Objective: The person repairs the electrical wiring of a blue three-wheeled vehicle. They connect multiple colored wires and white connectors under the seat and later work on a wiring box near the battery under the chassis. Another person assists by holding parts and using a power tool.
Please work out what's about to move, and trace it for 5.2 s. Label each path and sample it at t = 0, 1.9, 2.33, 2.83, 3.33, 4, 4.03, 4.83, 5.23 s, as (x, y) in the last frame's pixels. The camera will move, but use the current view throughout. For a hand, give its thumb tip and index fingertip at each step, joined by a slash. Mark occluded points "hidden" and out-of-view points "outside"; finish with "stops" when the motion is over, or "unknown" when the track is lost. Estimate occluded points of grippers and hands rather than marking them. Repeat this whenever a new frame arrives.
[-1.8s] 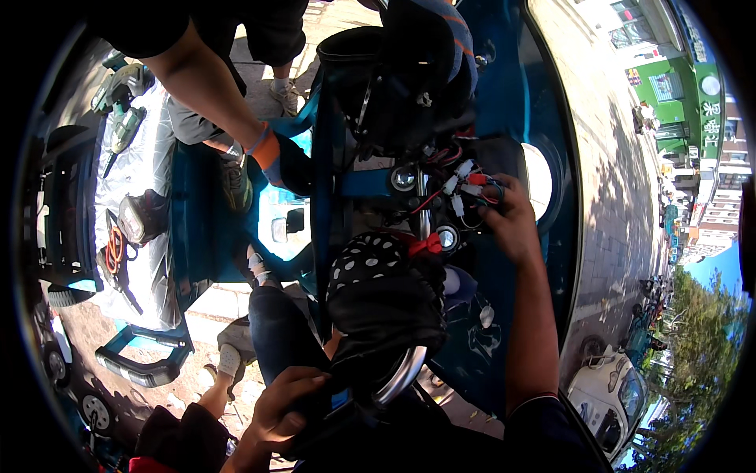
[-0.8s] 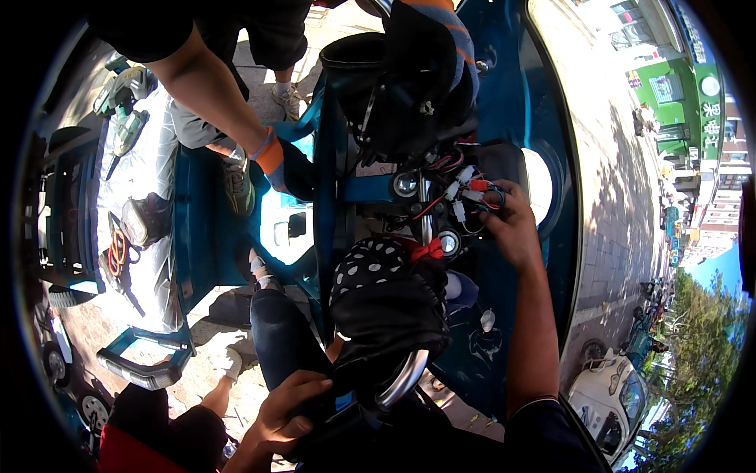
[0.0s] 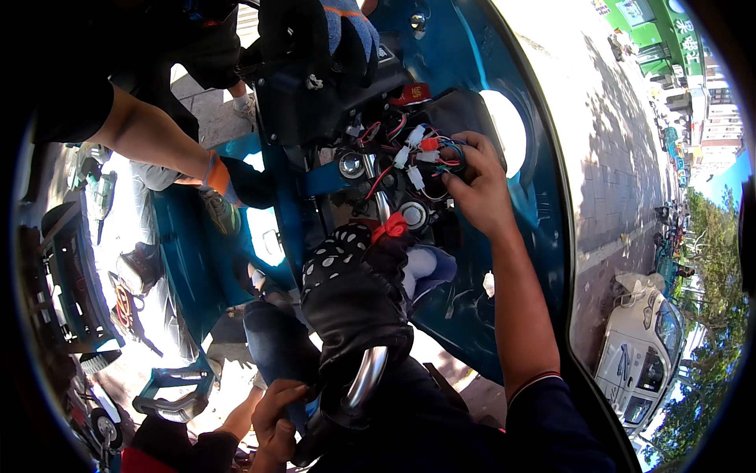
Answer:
bundle of colored wires with white and red connectors: (425, 154) (421, 145) (432, 142) (439, 129) (435, 124) (442, 127) (442, 127) (433, 136) (413, 170)
left hand: (285, 424)/(302, 387) (246, 407)/(262, 361) (393, 209)/(414, 162) (421, 136)/(437, 104) (416, 134)/(423, 115) (417, 135)/(431, 113) (417, 136)/(433, 112) (422, 145)/(440, 111) (398, 190)/(415, 168)
right hand: (450, 178)/(448, 155) (428, 181)/(440, 170) (459, 130)/(452, 146) (482, 147)/(477, 146) (440, 166)/(441, 171) (501, 147)/(486, 153) (498, 147)/(483, 154) (430, 172)/(418, 156) (437, 193)/(431, 181)

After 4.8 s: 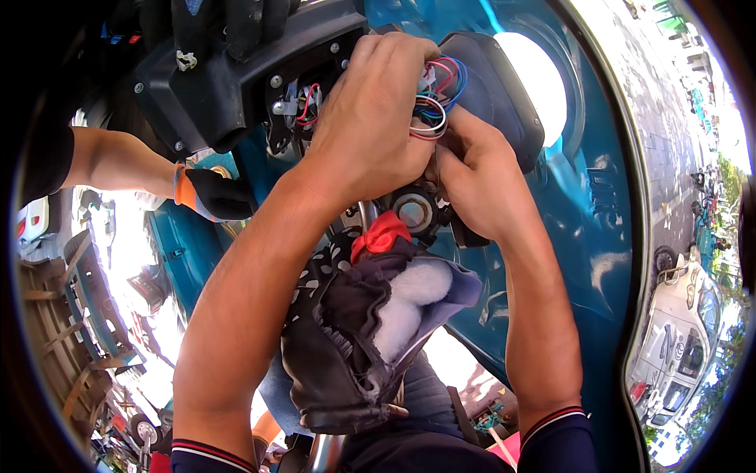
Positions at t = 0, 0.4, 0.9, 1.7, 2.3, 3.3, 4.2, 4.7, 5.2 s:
bundle of colored wires with white and red connectors: (430, 95) (408, 147) (400, 144) (401, 158) (411, 155) (407, 148) (409, 150) (431, 151) (432, 165)
left hand: (415, 109)/(431, 57) (389, 177)/(406, 143) (397, 173)/(390, 139) (413, 140)/(417, 117) (418, 128)/(427, 106) (389, 130)/(409, 95) (378, 140)/(395, 90) (383, 186)/(403, 150) (393, 182)/(418, 130)
right hand: (435, 147)/(416, 126) (448, 176)/(439, 159) (441, 175)/(461, 133) (421, 204)/(411, 170) (467, 153)/(462, 155) (446, 133)/(440, 125) (443, 129)/(437, 124) (450, 128)/(434, 139) (447, 135)/(439, 146)

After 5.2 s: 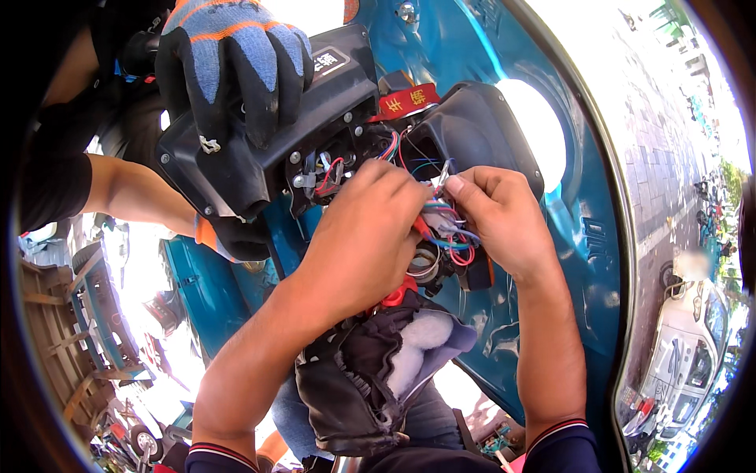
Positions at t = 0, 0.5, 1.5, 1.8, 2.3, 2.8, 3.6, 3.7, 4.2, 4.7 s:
bundle of colored wires with white and red connectors: (438, 219) (436, 219) (428, 224) (426, 209) (428, 210) (435, 207) (435, 199) (432, 198) (434, 205) (437, 209)
left hand: (402, 236)/(425, 188) (399, 264)/(427, 236) (386, 256)/(407, 203) (372, 251)/(372, 193) (371, 247)/(362, 203) (401, 194)/(396, 160) (396, 161)/(388, 134) (397, 162)/(391, 132) (386, 209)/(396, 163) (398, 221)/(390, 184)
right hand: (452, 189)/(445, 198) (463, 167)/(453, 171) (438, 182)/(444, 176) (444, 144)/(441, 169) (445, 139)/(438, 165) (435, 131)/(433, 154) (460, 178)/(459, 166) (461, 168)/(456, 153) (430, 168)/(426, 147) (428, 171)/(428, 150)

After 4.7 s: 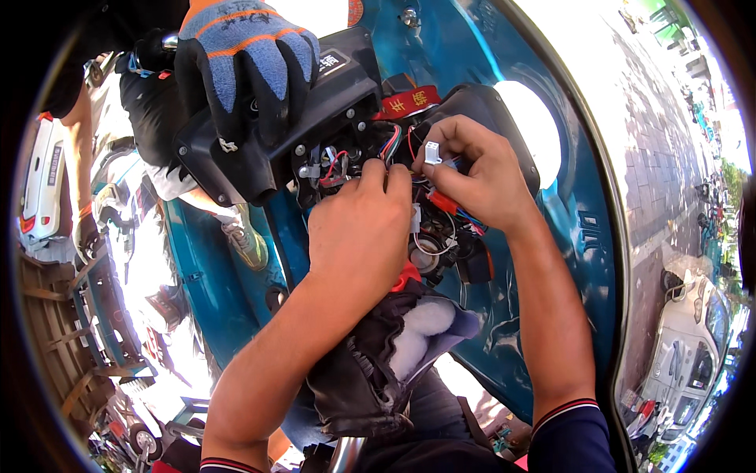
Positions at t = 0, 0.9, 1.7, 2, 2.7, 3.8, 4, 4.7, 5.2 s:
bundle of colored wires with white and red connectors: (437, 203) (428, 206) (427, 196) (412, 178) (440, 179) (442, 156) stops
left hand: (400, 215)/(393, 180) (396, 202)/(384, 181) (368, 183)/(369, 167) (359, 167)/(357, 155) (380, 193)/(373, 168) (410, 159)/(398, 155) (408, 165)/(394, 157) (413, 211)/(419, 188) (421, 189)/(416, 183)
right hand: (429, 167)/(429, 148) (416, 188)/(411, 160) (420, 167)/(406, 134) (399, 149)/(395, 116) (434, 117)/(431, 107) (416, 95)/(416, 114) stops

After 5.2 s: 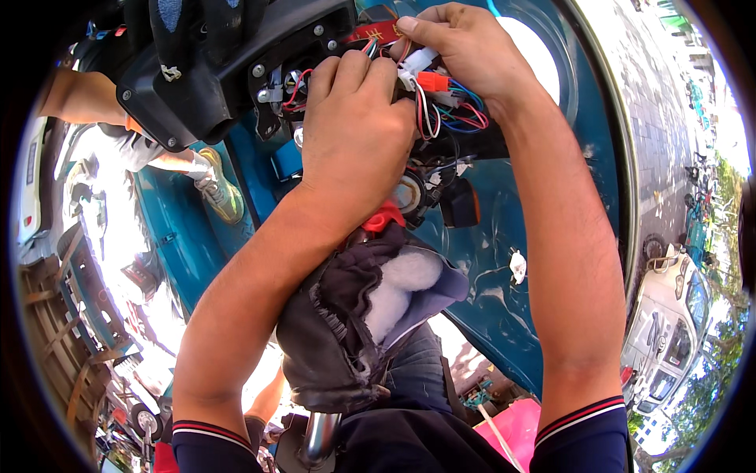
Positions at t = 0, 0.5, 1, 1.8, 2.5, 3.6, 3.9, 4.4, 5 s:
bundle of colored wires with white and red connectors: (430, 90) (428, 88) (427, 91) (421, 100) (418, 100) (415, 121) (411, 115) (414, 116) (426, 114)
left hand: (401, 121)/(395, 114) (397, 129)/(396, 114) (387, 120)/(389, 108) (326, 192)/(310, 167) (322, 174)/(319, 155) (347, 166)/(334, 133) (345, 152)/(335, 138) (311, 208)/(305, 153) (307, 252)/(295, 174)
right hand: (397, 23)/(401, 38) (398, 24)/(401, 38) (397, 27)/(405, 33) (398, 35)/(396, 31) (404, 43)/(399, 35) (399, 116)/(384, 90) (389, 94)/(382, 80) (389, 74)/(386, 82) (411, 70)/(404, 76)

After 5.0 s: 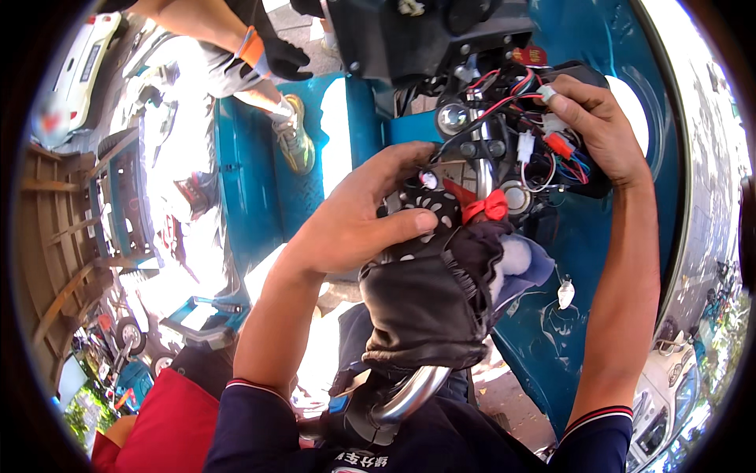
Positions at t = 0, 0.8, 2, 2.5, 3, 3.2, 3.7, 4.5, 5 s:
bundle of colored wires with white and red connectors: (548, 140) (579, 125) hidden hidden hidden (545, 128) (555, 132) (539, 127) (534, 123)
left hand: (437, 220)/(430, 147) (342, 425)/(340, 374) (345, 401)/(367, 366) (371, 417)/(373, 356) (370, 421)/(352, 360) (376, 434)/(357, 370) (367, 445)/(346, 378) (363, 429)/(334, 372) (357, 428)/(323, 397)
right hand: (550, 100)/(537, 100) (579, 99)/(573, 87) (561, 88)/(552, 82) (566, 101)/(551, 84) (562, 108)/(553, 96) (559, 114)/(553, 99) (553, 115)/(548, 98) (533, 120)/(535, 99) (528, 118)/(529, 98)

